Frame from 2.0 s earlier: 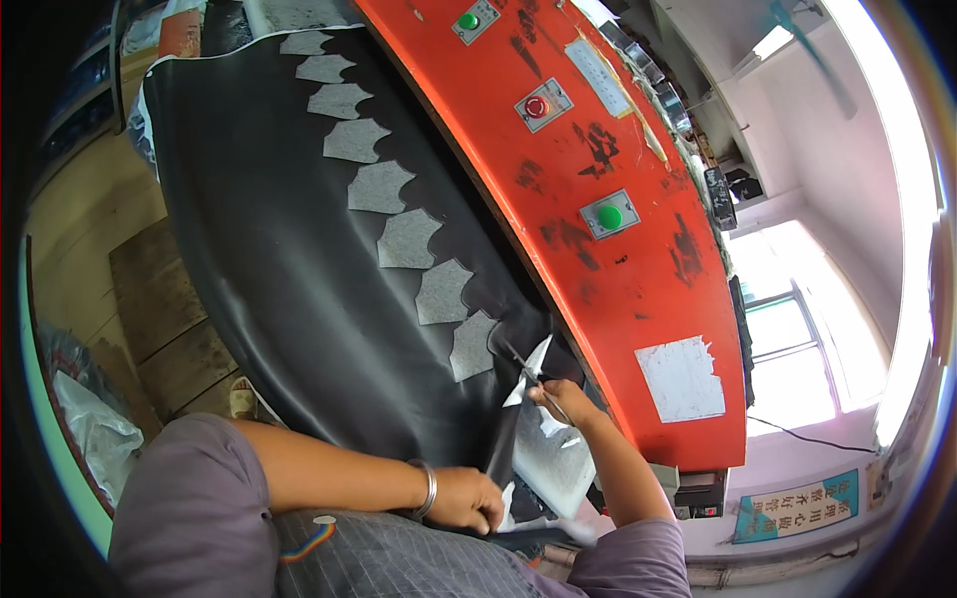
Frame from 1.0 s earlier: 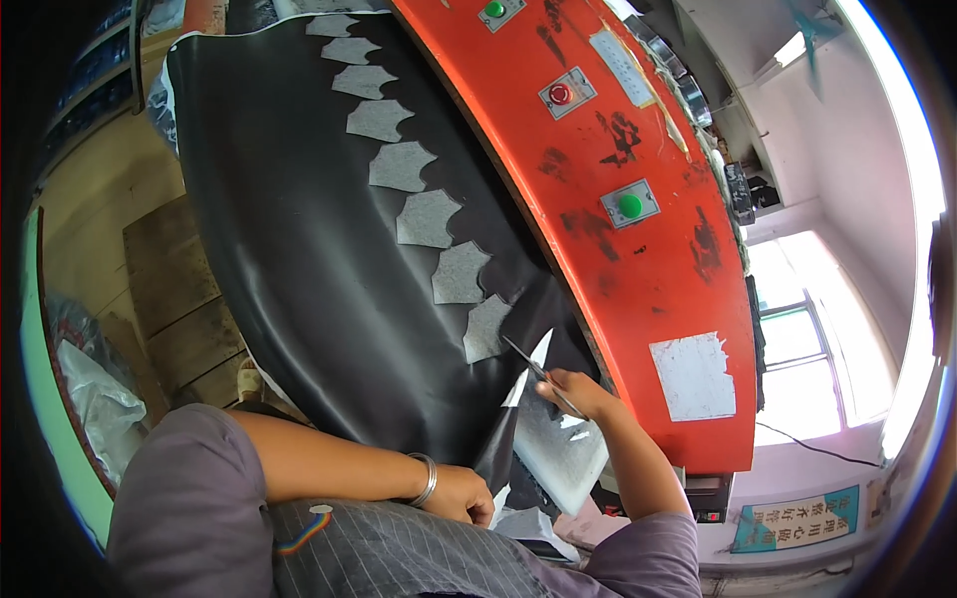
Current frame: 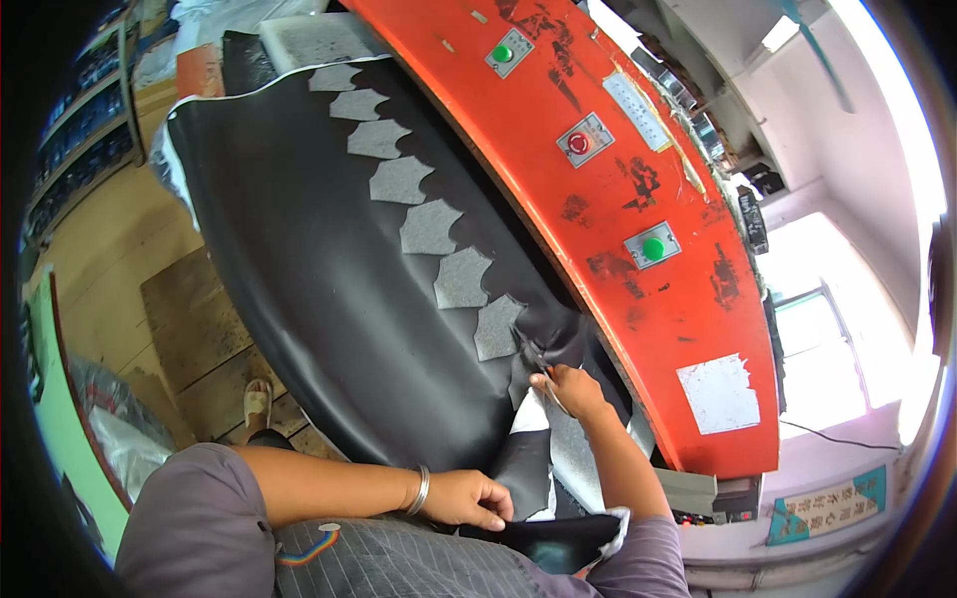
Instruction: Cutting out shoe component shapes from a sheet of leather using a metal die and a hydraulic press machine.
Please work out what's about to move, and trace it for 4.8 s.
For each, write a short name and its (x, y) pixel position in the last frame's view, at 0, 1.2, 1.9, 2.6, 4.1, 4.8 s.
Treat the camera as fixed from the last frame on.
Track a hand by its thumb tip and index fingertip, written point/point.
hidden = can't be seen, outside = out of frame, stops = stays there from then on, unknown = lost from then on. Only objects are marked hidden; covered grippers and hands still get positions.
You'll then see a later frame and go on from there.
metal scissors: (538, 362) (438, 220) (373, 131) (330, 70) (784, 191) (788, 304)
large black leather offcut with white backing: (336, 284) (279, 187) (249, 104) (231, 84) (287, 153) (366, 157)
left hand: (498, 528)/(501, 525) (243, 169)/(241, 172) (236, 104)/(236, 106) (243, 58)/(242, 59) (201, 82)/(203, 84) (394, 40)/(408, 46)
right hand: (530, 380)/(555, 377) (415, 213)/(453, 235) (358, 127)/(394, 154) (312, 66)/(344, 83) (777, 198)/(784, 202) (760, 295)/(779, 298)

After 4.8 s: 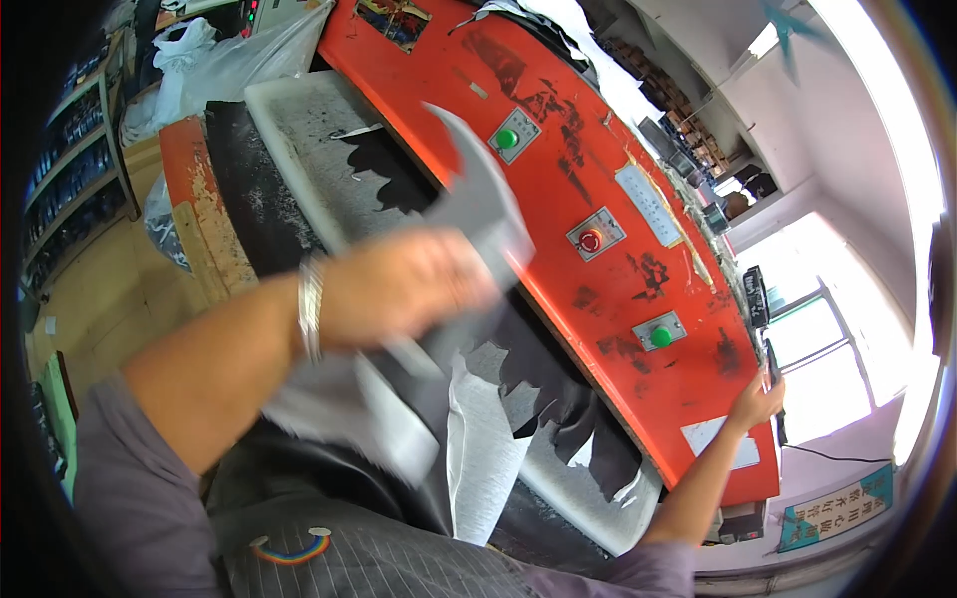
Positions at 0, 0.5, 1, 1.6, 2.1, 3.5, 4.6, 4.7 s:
large black leather offcut with white backing: (411, 381) (374, 430) (137, 371) (76, 179) outside hidden hidden hidden
black leather sheet with jagged edge: (523, 341) (523, 341) (523, 341) (523, 341) (523, 341) (508, 266) (480, 306) (472, 299)
left hand: (408, 239)/(420, 228) (322, 394)/(306, 346) (103, 344)/(101, 298) unknown
right hand: (748, 365)/(766, 365) (446, 496)/(468, 476) (184, 408)/(205, 327) (138, 85)/(159, 53) outside (607, 477)/(605, 486) (604, 478)/(606, 485) (611, 485)/(618, 492)

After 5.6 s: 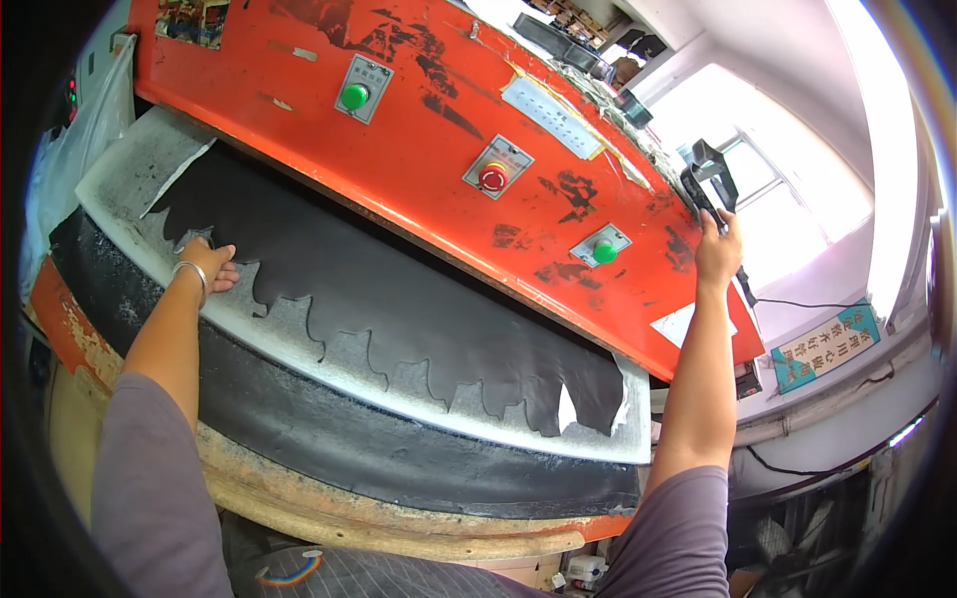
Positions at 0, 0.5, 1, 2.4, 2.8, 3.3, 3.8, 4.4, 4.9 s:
black leather sheet with jagged edge: (396, 306) (359, 290) (294, 259) (307, 256) (339, 269) stops
metal cutting die with wide crossbars: (710, 179) (374, 441) (247, 449) (259, 425) (259, 435) (201, 209) (207, 204) (203, 222) (481, 325)
left hand: (231, 245)/(220, 248) (228, 251)/(222, 253) (167, 215)/(165, 213) (273, 258)/(296, 235) (183, 173)/(196, 151) (136, 200)/(150, 173) (136, 198)/(148, 161) (134, 196)/(150, 166) (141, 201)/(154, 173)
right hand: (704, 215)/(718, 215) (416, 486)/(421, 464) (253, 462)/(277, 439) (219, 436)/(265, 429) (214, 443)/(261, 442) (145, 234)/(176, 193) (143, 232)/(180, 186) (173, 217)/(179, 211) (412, 345)/(411, 332)

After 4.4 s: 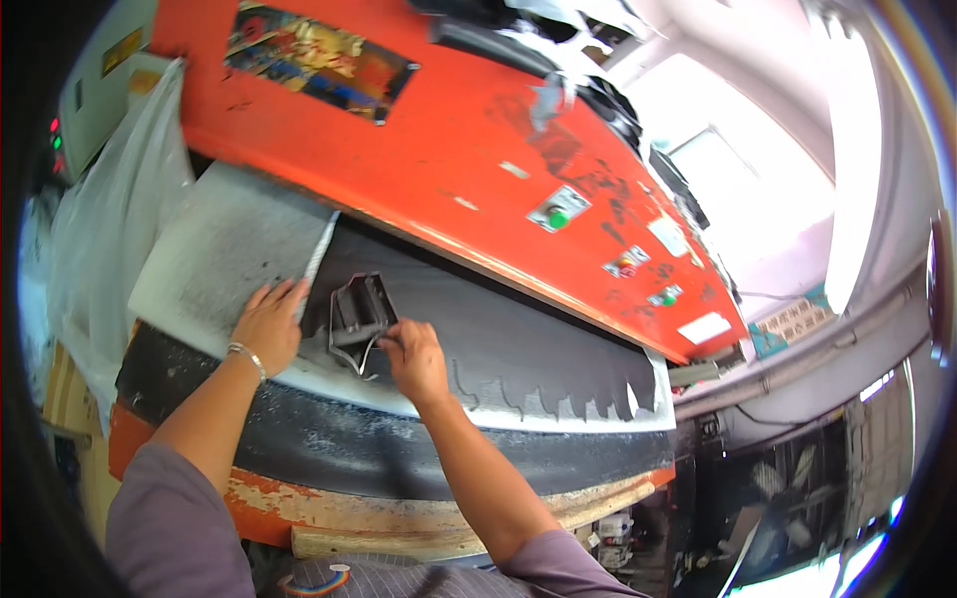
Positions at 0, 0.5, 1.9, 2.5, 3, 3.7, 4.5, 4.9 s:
metal cutting die with wide crossbars: (360, 320) (648, 369) (711, 231) (721, 229) stops
metal cutting die with thin crossbar: hidden hidden hidden (717, 178) (474, 350) (344, 319) stops
left hand: (290, 322)/(302, 280) (312, 329)/(319, 291) (539, 518)/(520, 521) (533, 522)/(516, 524) (521, 531)/(511, 526) (292, 353)/(285, 305) (292, 348)/(281, 292) (289, 345)/(272, 288)
right hand: (390, 344)/(400, 337) (671, 396)/(681, 393) (757, 237)/(762, 231) (705, 199)/(708, 191) (505, 386)/(502, 375) (364, 371)/(390, 306) (343, 369)/(368, 317) (342, 373)/(391, 316)

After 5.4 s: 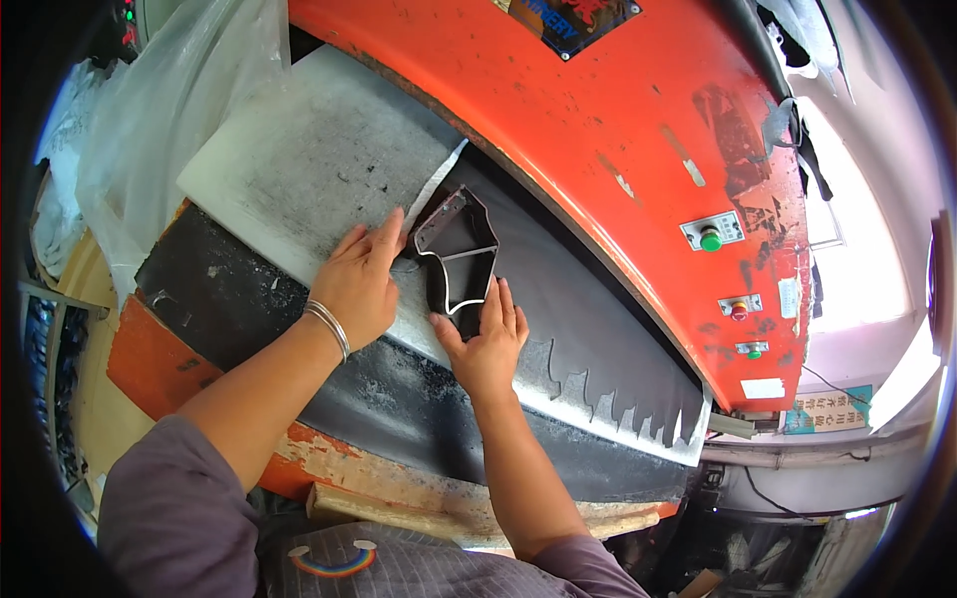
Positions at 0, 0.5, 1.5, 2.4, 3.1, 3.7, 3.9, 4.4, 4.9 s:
metal cutting die with thin crossbar: (456, 251) (470, 262) hidden hidden (461, 300) (533, 367) (538, 311) (531, 304) (523, 297)
cut black leather shoe piece: hidden hidden hidden hidden hidden (453, 327) (458, 334) (435, 450) (435, 450)
sliding press table with white cutting board: (419, 336) (404, 321) (598, 291) (488, 305) (462, 369) stops
left hand: (382, 276)/(393, 206) (390, 284)/(405, 212) (730, 310)/(705, 306) (504, 442)/(485, 437) (406, 401)/(399, 364) (445, 353)/(424, 317) (444, 381)/(420, 364) (467, 341)/(474, 301) (458, 320)/(472, 265)
right hand: (434, 320)/(492, 283) (446, 333)/(506, 294) (780, 380)/(778, 385) (716, 392)/(745, 367) (438, 352)/(472, 323) (519, 392)/(538, 368) (524, 329)/(547, 309) (495, 354)/(534, 329) (504, 348)/(534, 322)

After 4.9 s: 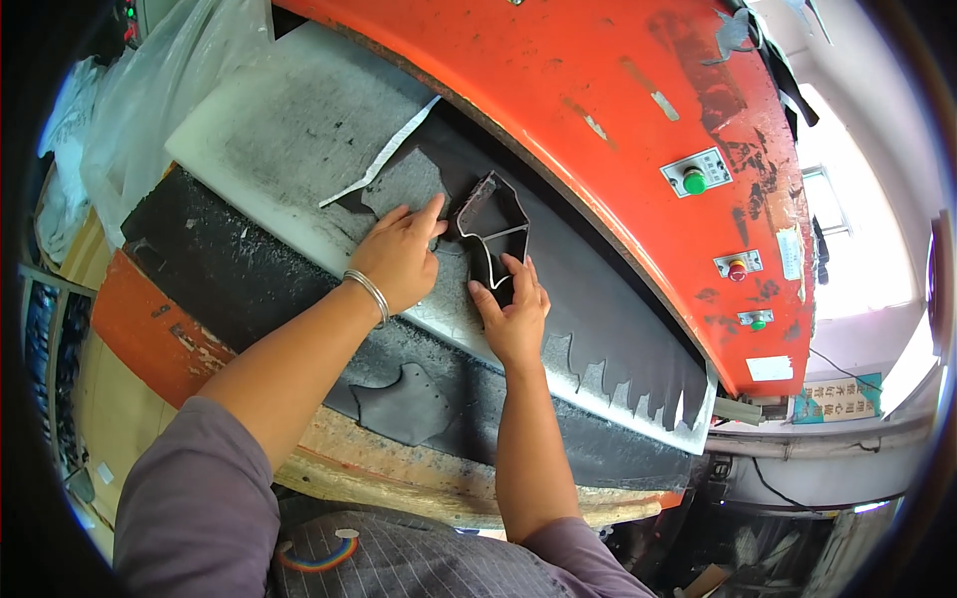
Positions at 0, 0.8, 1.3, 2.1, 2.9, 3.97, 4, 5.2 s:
metal cutting die with thin crossbar: (493, 232) (500, 230) (496, 229) hidden hidden (510, 232) (512, 235) (565, 267)
sliding press table with white cutting board: (441, 321) (441, 321) (447, 324) (596, 314) (571, 290) (453, 349) stops
left hand: (422, 252)/(435, 194) (429, 252)/(445, 189) (430, 253)/(443, 193) (624, 239)/(624, 230) (559, 411)/(531, 408) (501, 421)/(483, 386) (498, 397)/(473, 355) (506, 273)/(490, 260)
right hand: (474, 286)/(508, 261) (474, 284)/(539, 257) (472, 284)/(534, 257) (738, 357)/(753, 352) (818, 355)/(820, 352) (490, 266)/(524, 231) (488, 274)/(521, 240) (547, 297)/(577, 264)

